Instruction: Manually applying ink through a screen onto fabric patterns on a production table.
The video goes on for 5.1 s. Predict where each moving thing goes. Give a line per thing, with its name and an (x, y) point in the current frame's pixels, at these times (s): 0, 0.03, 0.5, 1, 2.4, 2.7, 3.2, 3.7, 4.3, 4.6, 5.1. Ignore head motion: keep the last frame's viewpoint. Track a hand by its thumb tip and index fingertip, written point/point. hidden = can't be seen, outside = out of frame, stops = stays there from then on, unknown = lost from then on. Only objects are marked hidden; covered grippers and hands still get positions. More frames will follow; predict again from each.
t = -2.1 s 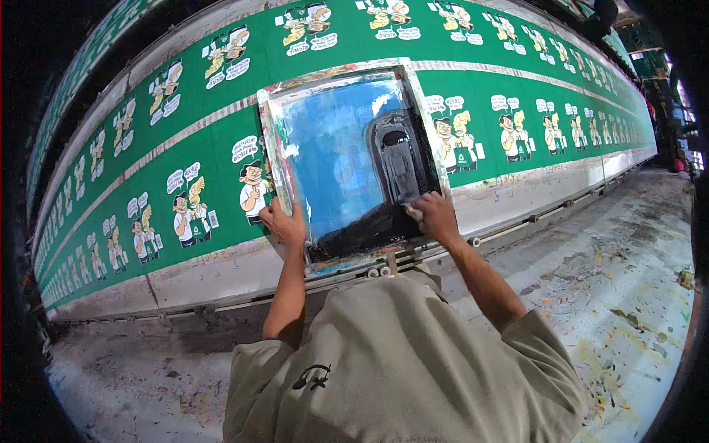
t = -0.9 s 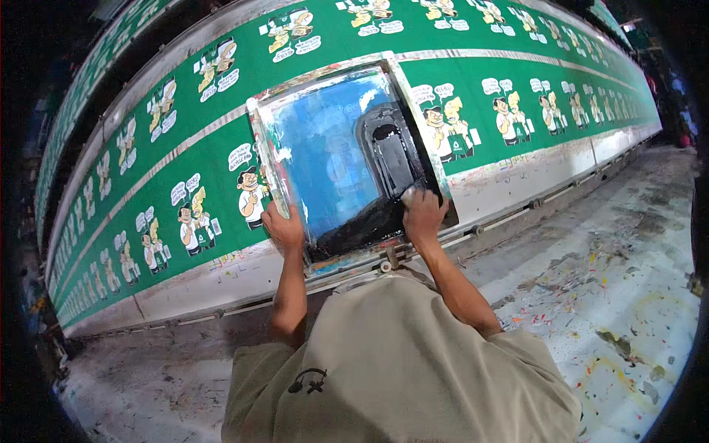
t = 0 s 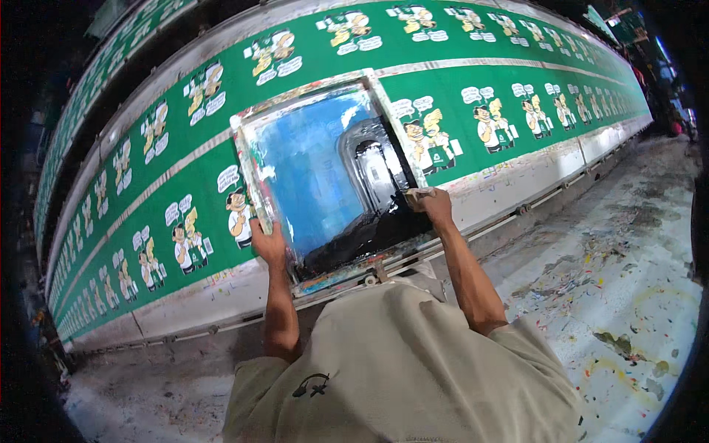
blue mesh printing screen frame: (332, 177) (336, 175) (410, 143) (410, 150) (481, 125) (475, 132) (475, 132) (511, 113) (522, 122) (520, 125) (513, 116)
small wooden squeegee: (417, 198) (419, 197) (484, 168) (473, 187) (528, 159) (525, 160) (523, 164) (550, 133) (555, 148) (548, 129) (556, 145)
left hand: (276, 220)/(268, 219) (279, 218)/(270, 217) (356, 187)/(340, 183) (361, 193)/(345, 192) (437, 161)/(425, 155) (441, 165)/(427, 161) (442, 164)/(429, 160) (483, 136)/(469, 131) (499, 143)/(490, 140) (500, 147)/(491, 145) (491, 144)/(480, 137)
right hand: (417, 197)/(420, 192) (423, 196)/(424, 191) (485, 164)/(485, 165) (479, 186)/(473, 179) (528, 154)/(531, 150) (527, 159)/(526, 152) (523, 166)/(522, 158) (549, 130)/(546, 128) (558, 148)/(555, 140) (552, 131)/(548, 124) (560, 147)/(557, 142)

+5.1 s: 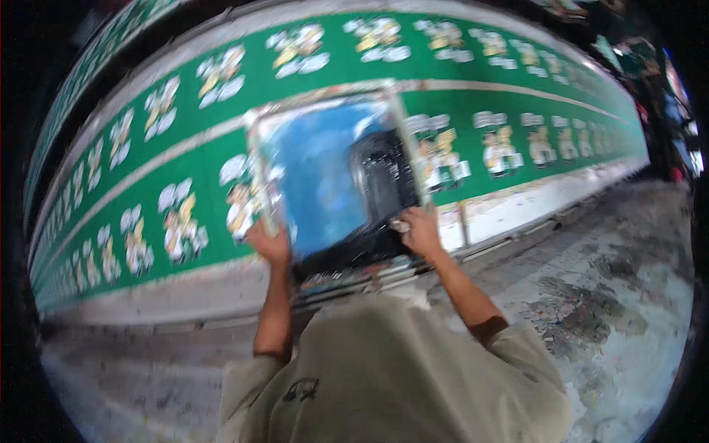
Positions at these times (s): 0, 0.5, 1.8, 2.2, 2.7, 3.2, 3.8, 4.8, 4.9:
blue mesh printing screen frame: (338, 181) (424, 163) (419, 168) (463, 151) (490, 157) (485, 156) (493, 155) (533, 152) (536, 150)
small wooden squeegee: (400, 225) (481, 183) (472, 213) (510, 175) (527, 188) (515, 148) (532, 182) (554, 171) (551, 147)
left hand: (282, 225)/(263, 219) (350, 192)/(331, 181) (366, 208)/(347, 202) (410, 179)/(395, 171) (444, 184)/(431, 179) (451, 188)/(437, 182) (465, 181)/(446, 172) (509, 176)/(499, 172) (511, 175)/(501, 170)
right hand: (407, 229)/(403, 221) (477, 183)/(480, 185) (473, 213)/(470, 208) (512, 174)/(513, 177) (530, 186)/(531, 181) (520, 156)/(515, 151) (535, 179)/(534, 177) (558, 174)/(555, 168) (555, 154)/(551, 147)

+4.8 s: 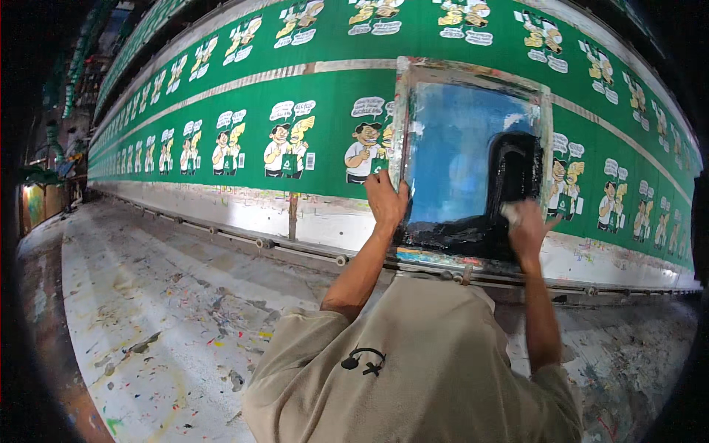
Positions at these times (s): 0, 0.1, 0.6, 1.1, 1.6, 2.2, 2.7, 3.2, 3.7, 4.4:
blue mesh printing screen frame: (470, 166) (476, 165) (473, 164) (560, 178) (550, 185) (550, 186) (573, 187) (602, 198) stops
small wooden squeegee: (511, 212) (522, 175) (523, 229) (596, 235) (579, 248) (571, 232) (600, 236) (616, 251) (630, 212) (611, 258)
left hand: (401, 184)/(386, 173) (406, 184)/(390, 171) (406, 180)/(392, 170) (499, 183)/(487, 169) (490, 194)/(477, 185) (494, 197)/(482, 188) (527, 194)/(517, 181) (562, 210)/(554, 201) (562, 216)/(556, 207) (563, 219)/(554, 207)
right hand: (518, 220)/(515, 209) (526, 188)/(522, 174) (525, 238)/(525, 230) (593, 230)/(591, 230) (578, 249)/(587, 241) (573, 238)/(576, 226) (605, 236)/(604, 233) (618, 253)/(622, 246) (632, 218)/(630, 212) (612, 263)/(615, 254)

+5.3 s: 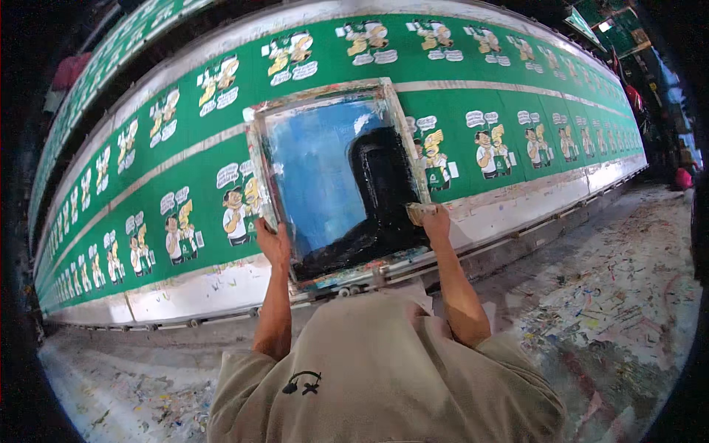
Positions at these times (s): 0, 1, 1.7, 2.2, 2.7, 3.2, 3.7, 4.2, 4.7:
blue mesh printing screen frame: (338, 182) (407, 171) (415, 168) (477, 148) (475, 155) (475, 157) (498, 145) (523, 139) (511, 145)
small wooden squeegee: (419, 213) (454, 199) (480, 195) (525, 178) (521, 194) (512, 178) (536, 171) (556, 176) (543, 150)
left hand: (283, 222)/(269, 219) (355, 210)/(338, 206) (361, 203)/(350, 201) (437, 178)/(425, 174) (437, 184)/(424, 183) (436, 189)/(424, 186) (455, 170)/(442, 166) (481, 165)/(469, 160) (484, 175)/(471, 169)
right hand: (416, 206)/(424, 204) (465, 199)/(462, 191) (479, 194)/(480, 188) (527, 174)/(523, 173) (525, 196)/(523, 189) (518, 179)/(512, 172) (537, 165)/(537, 171) (557, 172)/(555, 174) (543, 157)/(542, 155)

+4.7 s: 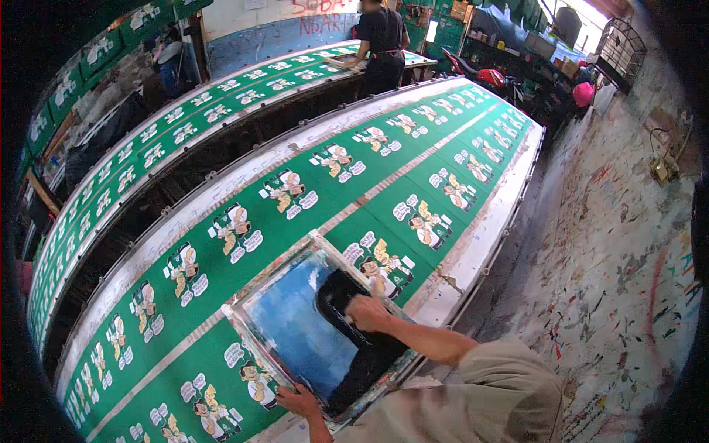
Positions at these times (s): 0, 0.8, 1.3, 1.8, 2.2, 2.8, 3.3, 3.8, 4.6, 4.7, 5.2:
blue mesh printing screen frame: (319, 329) (327, 315) (372, 280) (372, 280) (374, 281) (395, 246) (417, 234) (416, 237) (399, 245) (401, 245) (411, 236)
small wooden squeegee: (352, 313) (396, 302) (437, 273) (429, 277) (419, 268) (449, 225) (472, 226) (433, 203) (475, 243) (480, 240) (480, 240)
left hand: (294, 387)/(276, 390) (295, 369)/(280, 368) (338, 339)/(320, 342) (351, 335)/(334, 340) (352, 336)/(338, 339) (373, 294)/(361, 297) (395, 285)/(383, 286) (403, 281)/(391, 284) (381, 286)/(365, 291) (384, 284)/(369, 292) (392, 248)/(378, 254)
right hand: (356, 322)/(355, 319) (392, 297)/(400, 296) (429, 272)/(435, 264) (430, 278)/(427, 277) (422, 274)/(414, 270) (443, 227)/(444, 229) (465, 231)/(466, 230) (435, 210)/(432, 211) (480, 256)/(467, 241) (494, 233)/(486, 219) (649, 179)/(658, 167)

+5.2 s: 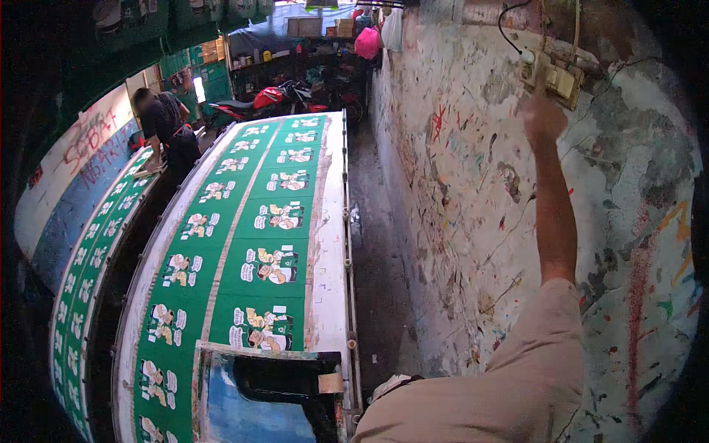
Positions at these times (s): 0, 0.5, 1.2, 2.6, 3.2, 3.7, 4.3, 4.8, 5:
blue mesh printing screen frame: (271, 401) (274, 403) (272, 411) (273, 343) (273, 344) (264, 289) (277, 277) stops
small wooden squeegee: (330, 383) (330, 383) (317, 382) (318, 301) (316, 313) (297, 238) (319, 236) (280, 248) (315, 249)
left hand: (264, 433)/(259, 442) outside outside (293, 397)/(286, 409) (293, 396)/(288, 408) (279, 335)/(272, 344) (292, 324)/(286, 332) (295, 324)/(289, 337) (295, 326)/(288, 337)
right hand: (530, 100)/(539, 70) (377, 302)/(371, 292) (320, 379)/(309, 379) (317, 298)/(311, 288) (319, 307)/(310, 311) (296, 234)/(293, 239) (319, 234)/(315, 235) (285, 243)/(279, 247) (317, 245)/(308, 249)

